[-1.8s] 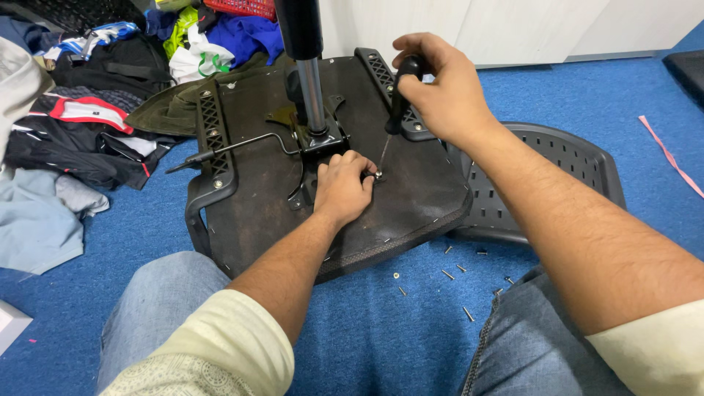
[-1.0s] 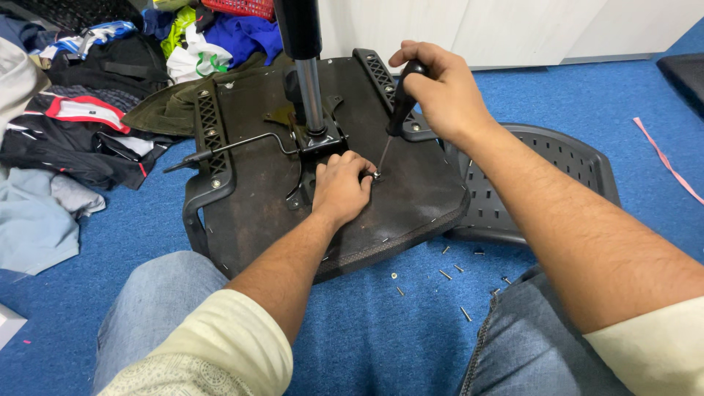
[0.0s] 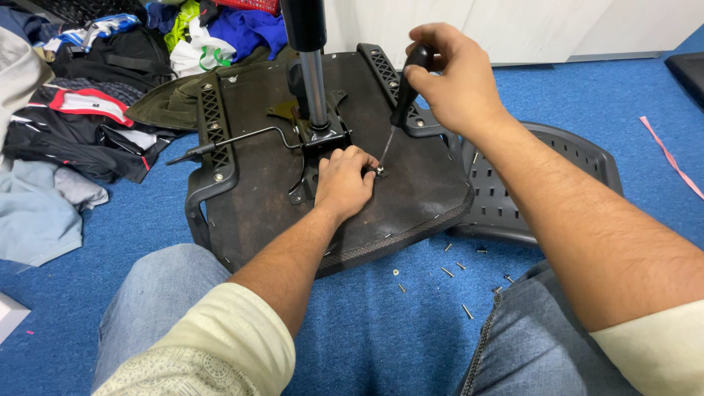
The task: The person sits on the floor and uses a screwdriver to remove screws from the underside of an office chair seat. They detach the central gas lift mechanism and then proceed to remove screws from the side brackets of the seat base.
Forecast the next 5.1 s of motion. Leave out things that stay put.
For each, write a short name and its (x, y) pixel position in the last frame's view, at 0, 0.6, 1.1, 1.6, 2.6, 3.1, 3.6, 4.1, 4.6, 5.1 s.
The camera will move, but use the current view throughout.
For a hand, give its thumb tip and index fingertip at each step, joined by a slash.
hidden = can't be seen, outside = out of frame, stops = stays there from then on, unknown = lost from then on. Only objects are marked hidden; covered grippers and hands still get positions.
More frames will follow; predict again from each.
right hand: (407, 68)/(409, 35) (405, 72)/(407, 36) (403, 76)/(402, 43) (393, 79)/(400, 57) (393, 71)/(405, 50) (415, 73)/(403, 56) (416, 67)/(408, 45) (410, 66)/(412, 31) (398, 76)/(406, 50) (393, 79)/(405, 56)

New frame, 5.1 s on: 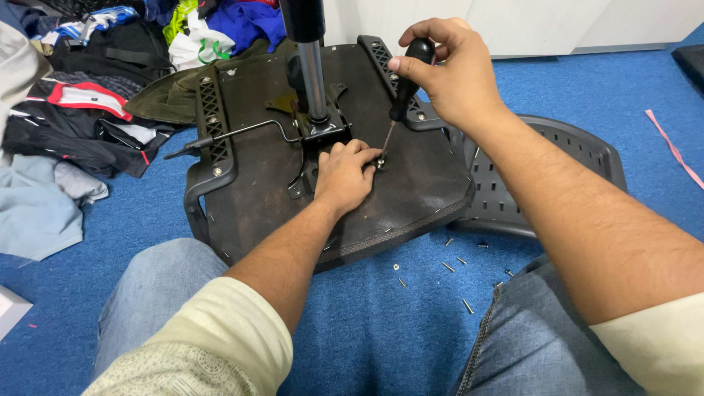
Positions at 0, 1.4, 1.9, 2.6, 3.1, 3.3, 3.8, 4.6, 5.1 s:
right hand: (394, 71)/(406, 47) (415, 61)/(405, 31) (409, 53)/(406, 20) (415, 58)/(408, 29) (417, 57)/(413, 21) (391, 63)/(406, 37) (416, 60)/(410, 36) (393, 59)/(407, 36) (407, 67)/(397, 46)

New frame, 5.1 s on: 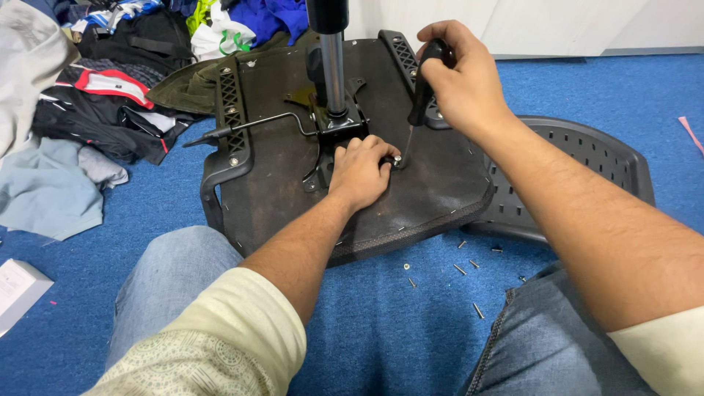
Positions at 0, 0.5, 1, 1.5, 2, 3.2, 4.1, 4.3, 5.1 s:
black-handled screwdriver: (421, 99) hidden hidden hidden hidden hidden hidden hidden (488, 156)
left hand: (390, 165)/(398, 157) (389, 166)/(393, 159) (383, 166)/(390, 158) (381, 168)/(385, 150) stops
right hand: (432, 63)/(422, 42) (396, 146)/(413, 143) (399, 163)/(398, 155) (395, 163)/(405, 157) (392, 159)/(412, 162) (391, 158)/(403, 152) (395, 167)/(398, 159) (393, 159)/(410, 158) (407, 166)/(405, 162)

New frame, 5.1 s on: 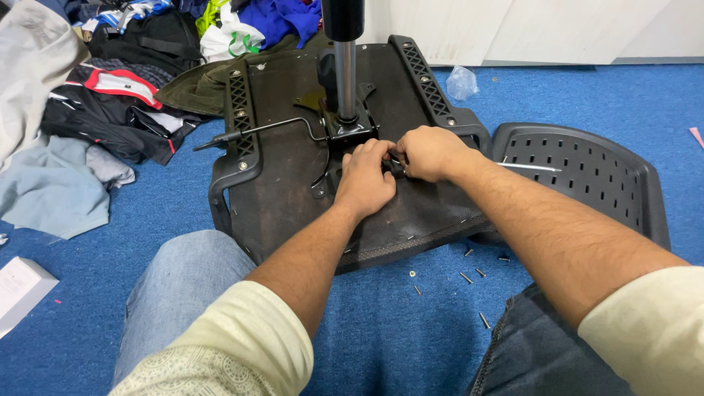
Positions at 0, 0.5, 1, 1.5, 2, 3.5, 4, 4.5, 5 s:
black-handled screwdriver: (495, 163) (490, 160) (485, 157) (496, 164) (508, 170) (485, 152) (489, 155) (493, 158) (499, 173)
silver screw: (400, 163) (394, 159) (398, 164) (396, 158) (397, 162) (399, 161) (399, 163) (399, 165) (430, 179)
left hand: (388, 177)/(395, 151) (387, 178)/(393, 149) (388, 178)/(395, 150) (388, 178)/(394, 149) (388, 178)/(394, 150) (387, 178)/(394, 150) (388, 177)/(395, 150) (388, 178)/(394, 158) (401, 178)/(403, 169)
right hand: (412, 171)/(411, 167) (397, 167)/(412, 162) (409, 171)/(409, 168) (399, 165)/(412, 161) (399, 169)/(405, 163) (408, 172)/(413, 166) (396, 162)/(424, 172) (410, 162)/(406, 162) (439, 179)/(442, 181)

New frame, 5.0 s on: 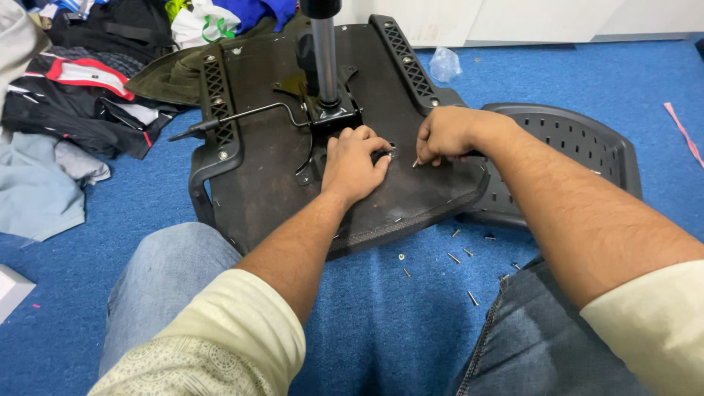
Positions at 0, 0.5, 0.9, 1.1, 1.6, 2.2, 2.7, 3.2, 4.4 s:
black-handled screwdriver: (484, 154) (538, 174) (581, 191) (573, 190) (522, 191) (370, 149) (298, 190) (311, 200) (311, 200)
chair gas lift with mounting plate and wheeled base: (324, 44) (324, 44) (324, 44) (324, 44) (324, 44) (324, 44) (324, 44) (324, 44) (347, 53)
silver screw: (416, 163) (468, 177) (510, 193) (409, 298) stops
left hand: (386, 162)/(388, 153) (418, 174)/(414, 168) (450, 209)/(454, 185) (449, 210)/(452, 186) (432, 202)/(432, 186) (351, 179)/(349, 181) (266, 188)/(265, 180) (321, 169)/(305, 160) (343, 179)/(322, 151)
right hand: (425, 162)/(427, 164) (480, 174)/(486, 179) (520, 194)/(535, 200) (512, 195)/(535, 201) (450, 162)/(465, 168) (403, 100)/(400, 104) (338, 192)/(345, 170) (337, 149)/(351, 146) (324, 28)/(334, 29)

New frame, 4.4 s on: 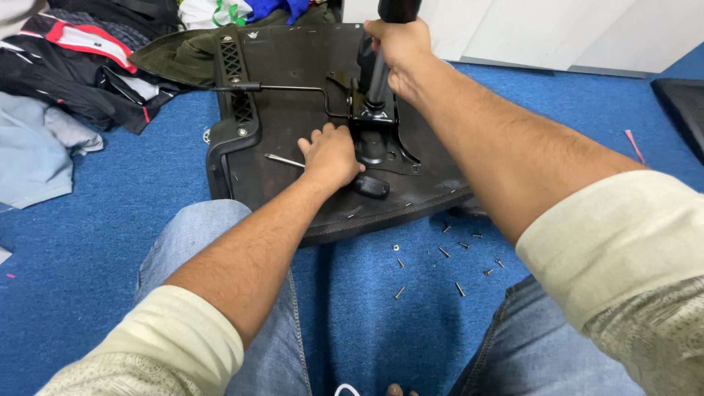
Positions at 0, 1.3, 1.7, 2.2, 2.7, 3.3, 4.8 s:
chair gas lift with mounting plate and wheeled base: (387, 49) (550, 62) (607, 104) (656, 148) (692, 181) (663, 264) (633, 289)
left hand: (362, 170)/(344, 142) (412, 141)/(408, 135) (471, 134)/(469, 139) (625, 229)/(555, 205) (637, 227)/(609, 226) (565, 264)/(570, 276) (504, 241)/(510, 245)
right hand: (364, 24)/(374, 27) (545, 36)/(538, 46) (626, 70)/(600, 83) (691, 102)/(653, 129) (693, 141)/(685, 158) (650, 236)/(654, 259) (619, 269)/(618, 288)

